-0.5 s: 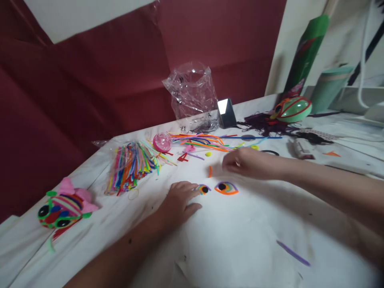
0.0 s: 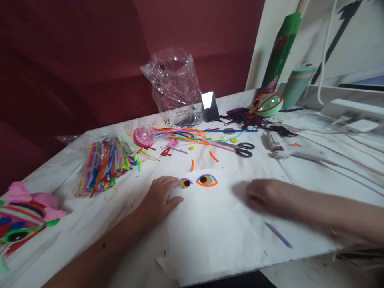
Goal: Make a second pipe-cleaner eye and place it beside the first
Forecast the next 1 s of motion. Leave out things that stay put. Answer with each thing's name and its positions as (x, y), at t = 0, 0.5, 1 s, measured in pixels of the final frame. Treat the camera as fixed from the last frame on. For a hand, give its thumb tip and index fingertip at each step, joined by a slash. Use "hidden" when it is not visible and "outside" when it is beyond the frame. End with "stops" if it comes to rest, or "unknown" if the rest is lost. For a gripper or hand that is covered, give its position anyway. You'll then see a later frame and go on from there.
right hand: (249, 197)/(255, 206) (255, 208)/(261, 217) (190, 159)/(190, 163)

